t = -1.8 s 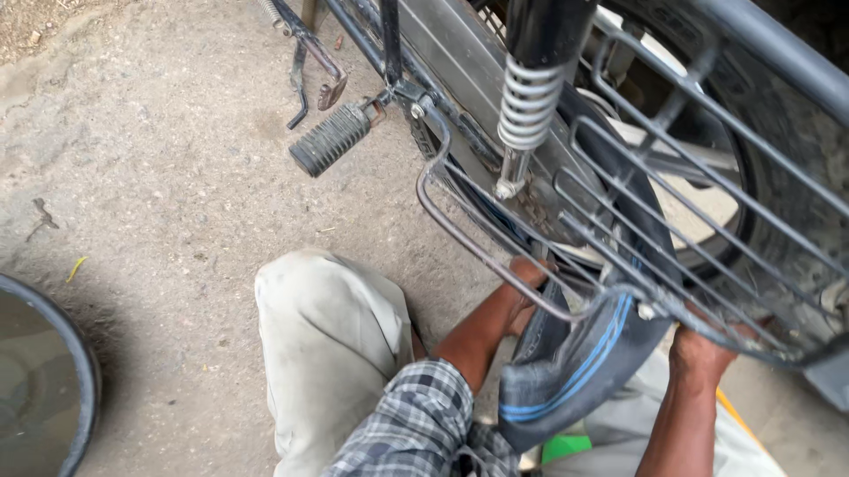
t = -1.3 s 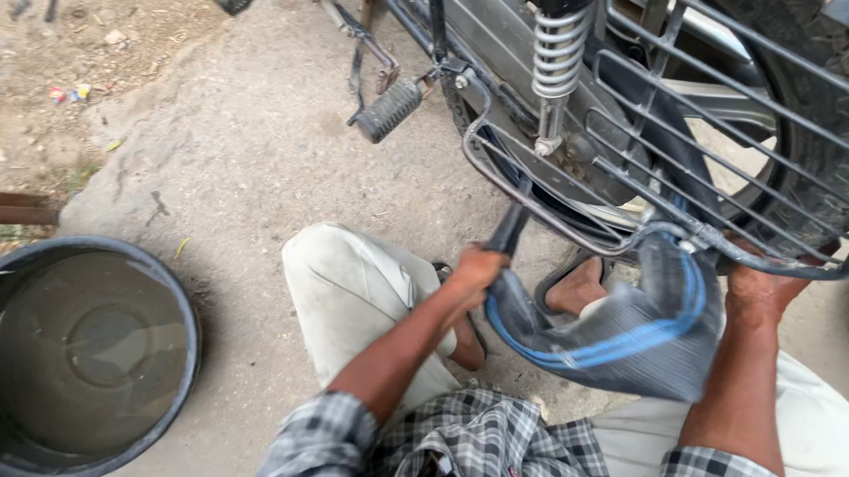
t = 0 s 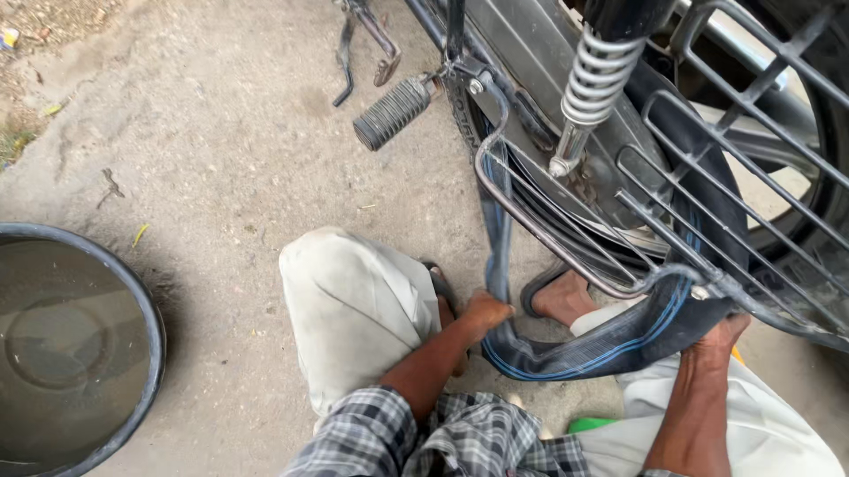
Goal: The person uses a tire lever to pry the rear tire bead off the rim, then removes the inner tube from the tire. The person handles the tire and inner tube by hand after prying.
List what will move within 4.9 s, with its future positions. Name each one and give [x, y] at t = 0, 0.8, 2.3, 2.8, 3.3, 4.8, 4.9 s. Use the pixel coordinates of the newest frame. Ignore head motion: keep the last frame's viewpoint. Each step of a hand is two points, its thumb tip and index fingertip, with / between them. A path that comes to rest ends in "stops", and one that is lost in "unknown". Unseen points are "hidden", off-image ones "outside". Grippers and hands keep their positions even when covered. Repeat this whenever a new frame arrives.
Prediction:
black inner tube with blue stripes: [610, 351] [624, 384] [510, 436] [563, 440] [608, 450] [611, 442] [610, 440]
left hand: [512, 315]/[502, 318] [530, 312]/[516, 320] outside [514, 419]/[509, 429] [497, 398]/[480, 364] [594, 432]/[576, 424] [590, 427]/[568, 421]
right hand: [718, 286]/[724, 274] [779, 287]/[787, 267] [744, 305]/[758, 287] [650, 358]/[646, 343] [723, 423]/[738, 391] [745, 396]/[748, 360] [747, 403]/[742, 363]

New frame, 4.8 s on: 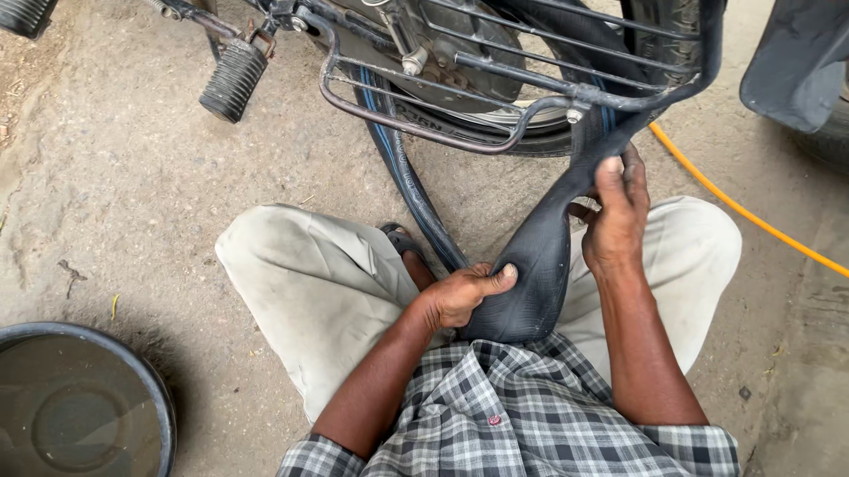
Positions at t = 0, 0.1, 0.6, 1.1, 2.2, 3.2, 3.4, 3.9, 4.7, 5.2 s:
black inner tube with blue stripes: [533, 272] [535, 272] [530, 265] [531, 262] [543, 233] [528, 234] [508, 240] [509, 262] [513, 215] [516, 198]
left hand: [513, 269]/[519, 281] [513, 269]/[515, 283] [507, 259]/[496, 277] [509, 283]/[494, 274] [532, 262]/[531, 259] [493, 277]/[497, 234] [484, 266]/[489, 262] [500, 227]/[514, 239] [481, 265]/[484, 207] [457, 242]/[469, 190]
right hand: [603, 161]/[615, 136] [607, 166]/[615, 144] [563, 183]/[616, 141] [580, 188]/[603, 147] [563, 138]/[579, 120] [553, 187]/[545, 173] [542, 176]/[537, 164] [552, 224]/[519, 218] [562, 186]/[545, 179] [601, 176]/[583, 170]

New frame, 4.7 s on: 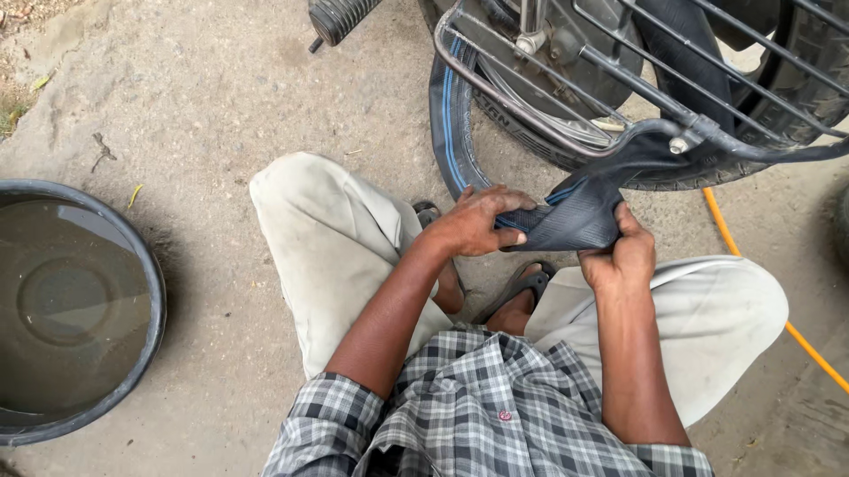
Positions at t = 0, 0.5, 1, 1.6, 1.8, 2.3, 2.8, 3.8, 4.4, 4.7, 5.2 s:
black inner tube with blue stripes: [568, 223] [575, 207] [552, 223] [503, 242] [509, 218] [512, 238] [495, 244] [469, 249] [481, 254] [490, 249] [506, 249]
left hand: [524, 262]/[542, 208] [505, 234]/[536, 186] [499, 214]/[491, 205] [495, 205]/[494, 194] [404, 132]/[395, 135] [445, 158]/[456, 157] [470, 184]/[462, 164] [406, 142]/[402, 129] [388, 138]/[393, 141] [387, 134]/[388, 137] [389, 169]/[393, 178]
right hand: [624, 208]/[608, 197] [663, 209]/[647, 199] [617, 243]/[604, 232] [519, 231]/[526, 228] [555, 237]/[555, 240] [537, 273]/[537, 270] [510, 285]/[517, 279] [487, 282]/[492, 272] [566, 187]/[588, 181] [612, 169]/[617, 160] [653, 127]/[666, 115]

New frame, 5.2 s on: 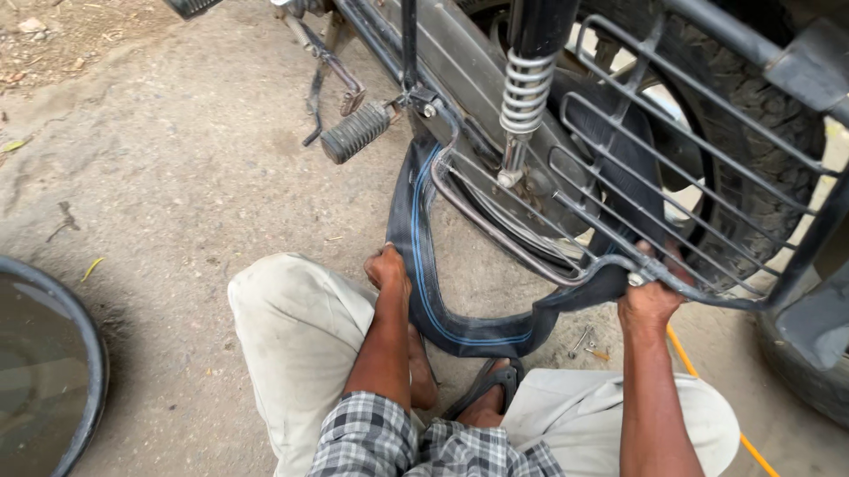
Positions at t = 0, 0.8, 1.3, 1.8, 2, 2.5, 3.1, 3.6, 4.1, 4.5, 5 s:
black inner tube with blue stripes: [497, 334] [513, 315] [520, 303] [513, 301] [510, 305] [468, 304] [442, 308] [463, 313] [560, 296] [543, 302] [521, 286]
left hand: [386, 238]/[389, 246] [399, 288]/[400, 293] [405, 304]/[404, 303] [423, 304]/[420, 300] [427, 316]/[424, 312] [461, 328]/[458, 322] [431, 305]/[426, 310] [445, 309]/[439, 314] [428, 197]/[414, 196] [415, 127]/[400, 117] [397, 138]/[388, 148]
right hand: [640, 242]/[651, 233] [635, 223]/[634, 207] [665, 234]/[659, 227] [582, 265]/[603, 262] [585, 252]/[603, 248] [576, 238]/[588, 228] [580, 235]/[590, 226] [617, 227]/[626, 215] [683, 253]/[687, 249] [678, 250]/[688, 249] [665, 226]/[677, 220]

